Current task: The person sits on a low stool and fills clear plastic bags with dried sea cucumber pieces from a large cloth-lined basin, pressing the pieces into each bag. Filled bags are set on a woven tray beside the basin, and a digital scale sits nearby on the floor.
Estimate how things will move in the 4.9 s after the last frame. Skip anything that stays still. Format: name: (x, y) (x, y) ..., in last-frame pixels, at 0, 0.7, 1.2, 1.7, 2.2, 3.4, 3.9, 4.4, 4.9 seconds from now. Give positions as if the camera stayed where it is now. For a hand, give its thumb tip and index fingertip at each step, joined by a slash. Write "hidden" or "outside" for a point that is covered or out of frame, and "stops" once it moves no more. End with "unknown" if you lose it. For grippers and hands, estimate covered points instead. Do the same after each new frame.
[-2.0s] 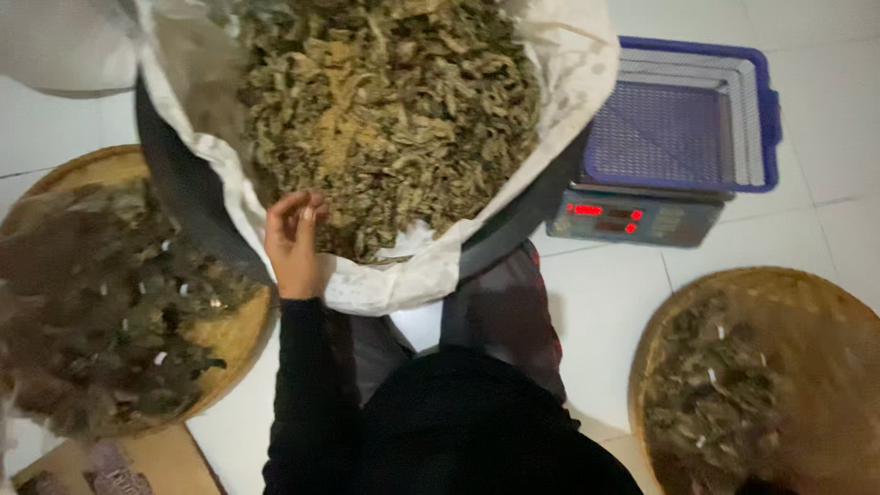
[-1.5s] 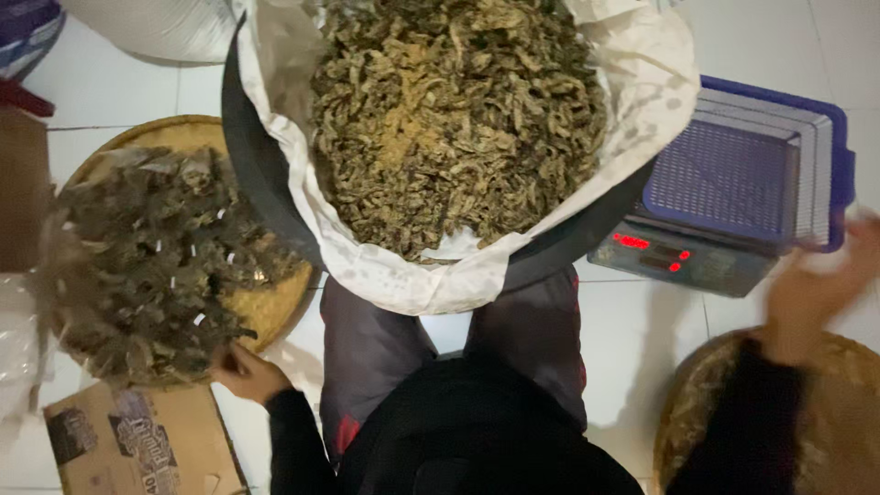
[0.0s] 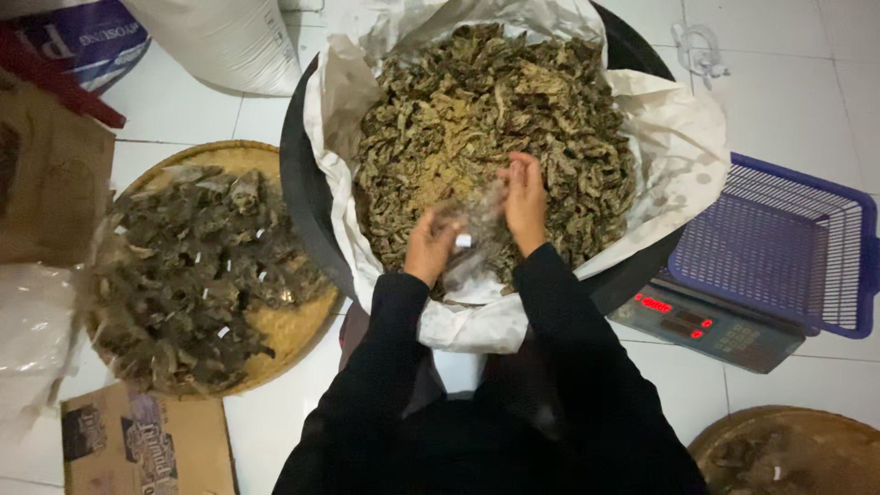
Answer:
clear plastic bag with white label: (470, 234) (463, 245) (457, 238) (466, 226) (479, 240) (464, 220) (452, 204) (462, 251) (455, 241)
left hand: (455, 221)/(452, 202) (449, 220)/(437, 232) (453, 227)/(435, 227) (463, 227)/(445, 228) (490, 242)/(473, 233) (485, 250)/(481, 244) (492, 264)/(482, 261) (394, 184)/(417, 184) (441, 195)/(444, 195)
right hand: (516, 164)/(509, 157) (498, 170)/(502, 153) (474, 226)/(469, 213) (494, 236)/(483, 221) (505, 239)/(484, 226) (461, 272)/(461, 252) (457, 257)/(445, 223) (443, 258)/(428, 222) (447, 239)/(435, 205)

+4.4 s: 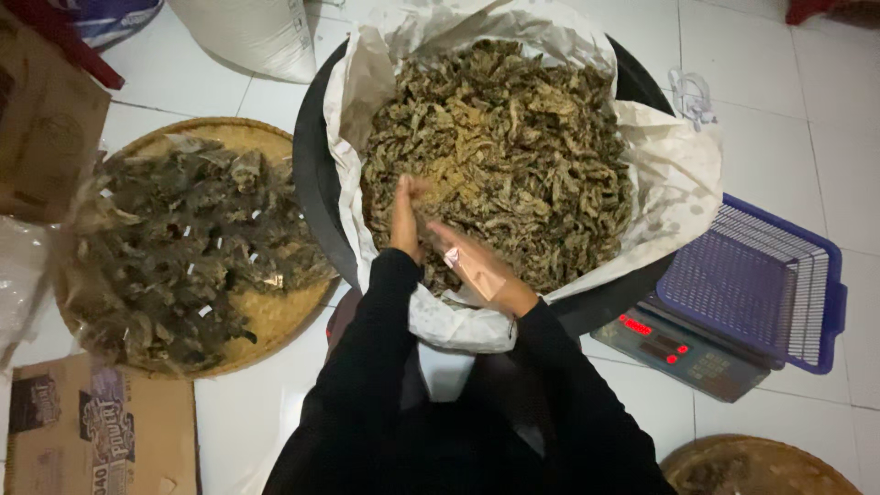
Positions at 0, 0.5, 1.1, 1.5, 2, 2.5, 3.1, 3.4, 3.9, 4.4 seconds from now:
clear plastic bag with white label: (461, 254) (453, 245) (432, 210) (415, 209) (416, 203) (418, 195) (421, 189) (419, 193) (421, 193) (441, 205)
handful of dried sea cucumber pieces: hidden hidden hidden hidden hidden (459, 228) (483, 154) (440, 183) (462, 186) (452, 196)
left hand: (401, 181)/(422, 185) (444, 197)/(446, 199) (378, 178)/(414, 187) (349, 171)/(398, 169) (347, 169)/(396, 169) (356, 175)/(392, 182) (365, 180)/(412, 189) (362, 183)/(415, 177) (365, 184)/(412, 175) (373, 181)/(406, 189)
right hand: (444, 259)/(432, 221) (447, 241)/(438, 207) (528, 231)/(514, 212) (459, 293)/(432, 244) (457, 293)/(439, 253) (471, 237)/(450, 226) (471, 157)/(478, 136) (440, 196)/(431, 170) (456, 192)/(453, 171) (467, 217)/(460, 181)

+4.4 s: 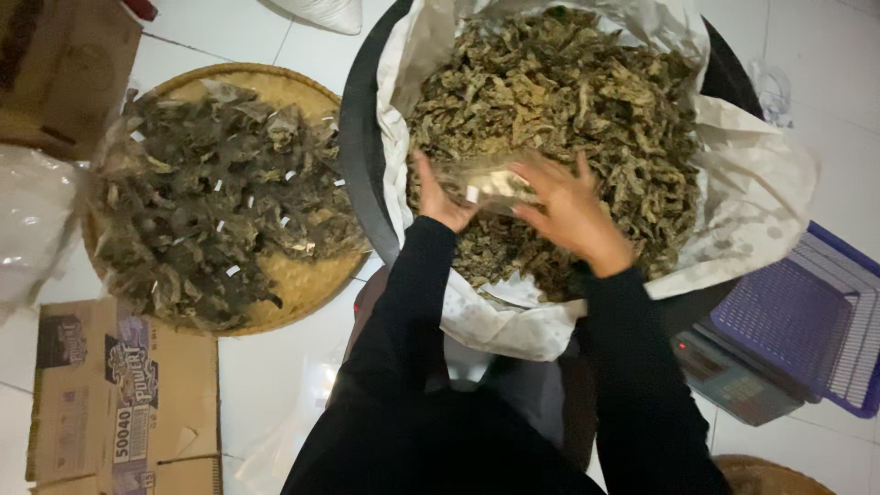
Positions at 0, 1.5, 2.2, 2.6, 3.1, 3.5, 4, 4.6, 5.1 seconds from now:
clear plastic bag with white label: (481, 186) (418, 125) (484, 122) (477, 122) (493, 133) (518, 140) (505, 124) (514, 129) (519, 130)
handful of dried sea cucumber pieces: (503, 183) (400, 161) (439, 149) (439, 149) hidden hidden hidden hidden hidden
handful of dried sea cucumber pieces: hidden hidden (663, 49) (567, 96) (572, 111) (593, 98) (598, 87) (624, 89) (603, 88)
left hand: (414, 152)/(444, 163) (374, 161)/(385, 143) (416, 138)/(430, 123) (421, 141)/(433, 127) (434, 140)/(436, 130) (472, 151)/(475, 133) (459, 147)/(464, 135) (462, 145)/(463, 138) (467, 147)/(469, 132)
right hand: (516, 207)/(515, 167) (414, 140)/(413, 126) (632, 54)/(702, 5) (543, 108)/(580, 65) (545, 117)/(561, 85) (569, 114)/(576, 77) (573, 103)/(589, 65) (621, 88)/(622, 68) (601, 99)/(606, 60)

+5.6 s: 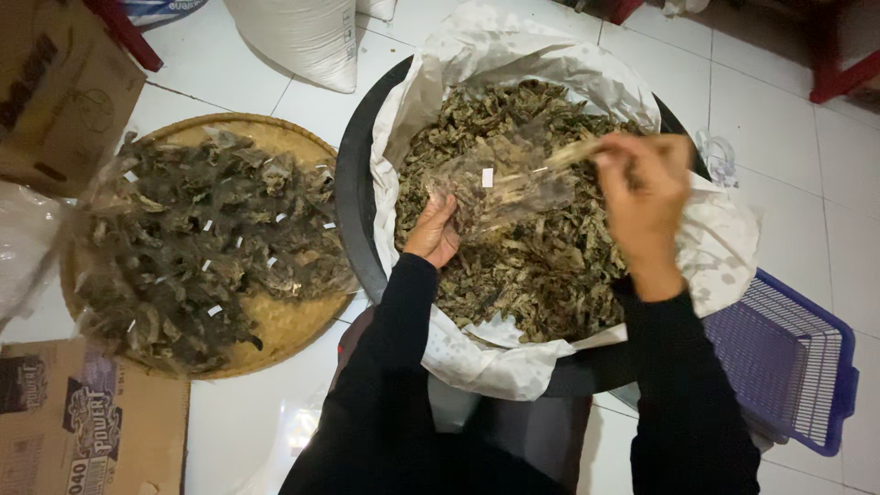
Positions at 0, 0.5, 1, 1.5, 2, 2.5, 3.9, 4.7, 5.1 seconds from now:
clear plastic bag with white label: (498, 182) (507, 213) (505, 187) (384, 175) (381, 172) (363, 169) (420, 156) (449, 163) (448, 161)
handful of dried sea cucumber pieces: (571, 155) (502, 218) (494, 201) hidden hidden hidden hidden hidden hidden
left hand: (452, 198)/(453, 180) (465, 207)/(465, 190) (449, 198)/(461, 192) (353, 204)/(377, 183) (350, 202)/(372, 183) (341, 204)/(360, 185) (383, 187)/(395, 174) (404, 188)/(413, 175) (402, 186)/(411, 172)
right hand: (604, 158)/(604, 144) (539, 218)/(524, 198) (587, 185)/(571, 175) (413, 190)/(407, 170) (423, 246)/(408, 227) (397, 204)/(399, 176) (477, 249)/(484, 247) (491, 240)/(497, 232) (488, 246)/(499, 237)

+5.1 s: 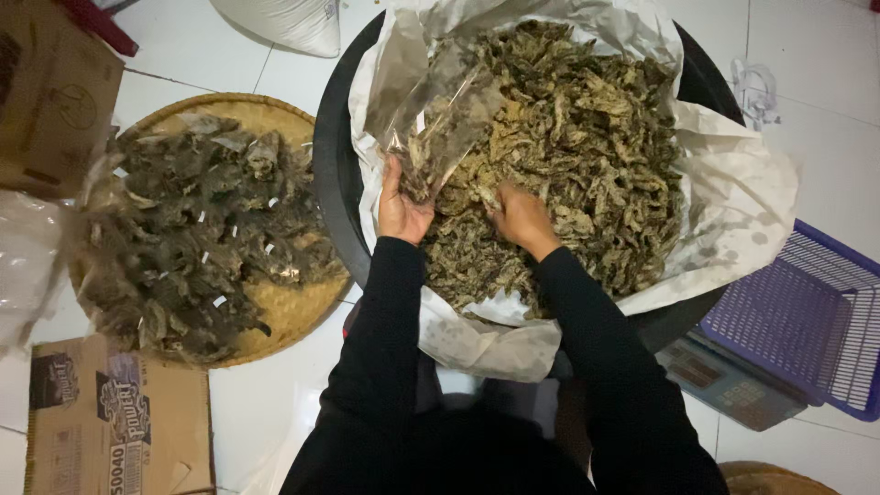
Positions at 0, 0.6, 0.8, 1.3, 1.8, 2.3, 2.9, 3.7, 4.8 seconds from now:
clear plastic bag with white label: (440, 127) (436, 129) (437, 129) (440, 127) (441, 128) (444, 129) (487, 156) (467, 150) (497, 180)
handful of dried sea cucumber pieces: (491, 201) (482, 211) (478, 217) (482, 218) (477, 222) (491, 219) (601, 148) (491, 148) (531, 175)
left hand: (392, 159)/(402, 141) (391, 160)/(399, 147) (391, 159)/(400, 145) (394, 158)/(401, 143) (395, 158)/(401, 145) (400, 160)/(406, 147) (439, 166)/(433, 152) (414, 161)/(420, 144) (445, 172)/(441, 152)
right hand: (493, 213)/(505, 203) (485, 213)/(479, 208) (481, 231)/(486, 215) (486, 227)/(485, 205) (480, 228)/(474, 212) (505, 214)/(485, 203) (598, 153)/(620, 134) (567, 146)/(568, 140) (580, 185)/(580, 167)

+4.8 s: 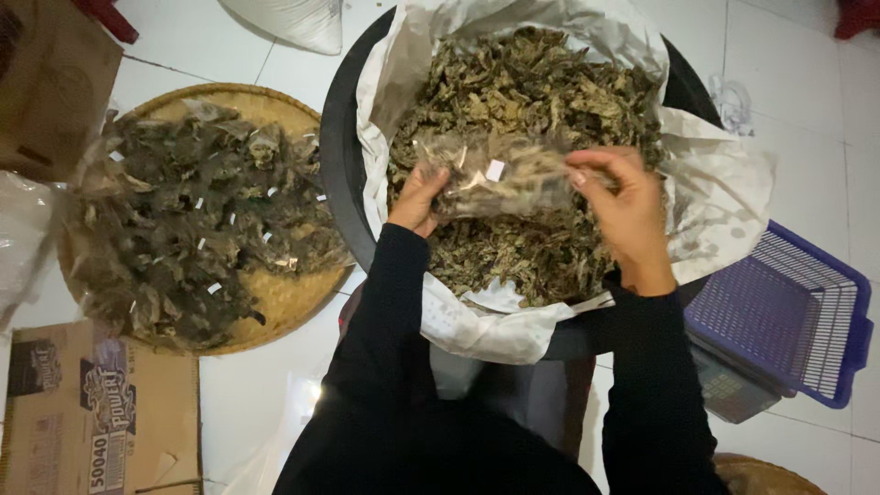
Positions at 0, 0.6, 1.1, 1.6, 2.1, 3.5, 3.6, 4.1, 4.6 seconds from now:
clear plastic bag with white label: (495, 175) (490, 175) (463, 152) (412, 140) (472, 153) (448, 164) (447, 163) (398, 130) (427, 123)
handful of dried sea cucumber pieces: (529, 168) (500, 166) hidden hidden hidden hidden hidden hidden hidden
left hand: (443, 168)/(439, 149) (449, 167)/(443, 148) (407, 164)/(413, 145) (367, 163)/(392, 146) (421, 163)/(420, 157) (405, 155)/(425, 145) (400, 157)/(422, 143) (352, 155)/(380, 138) (379, 156)/(397, 144)
right hand: (576, 178)/(575, 161) (536, 160)/(543, 145) (546, 115)/(533, 106) (443, 188)/(439, 174) (596, 139)/(582, 125) (459, 151)/(450, 139) (465, 151)/(449, 138) (454, 203)/(456, 200) (509, 201)/(507, 195)

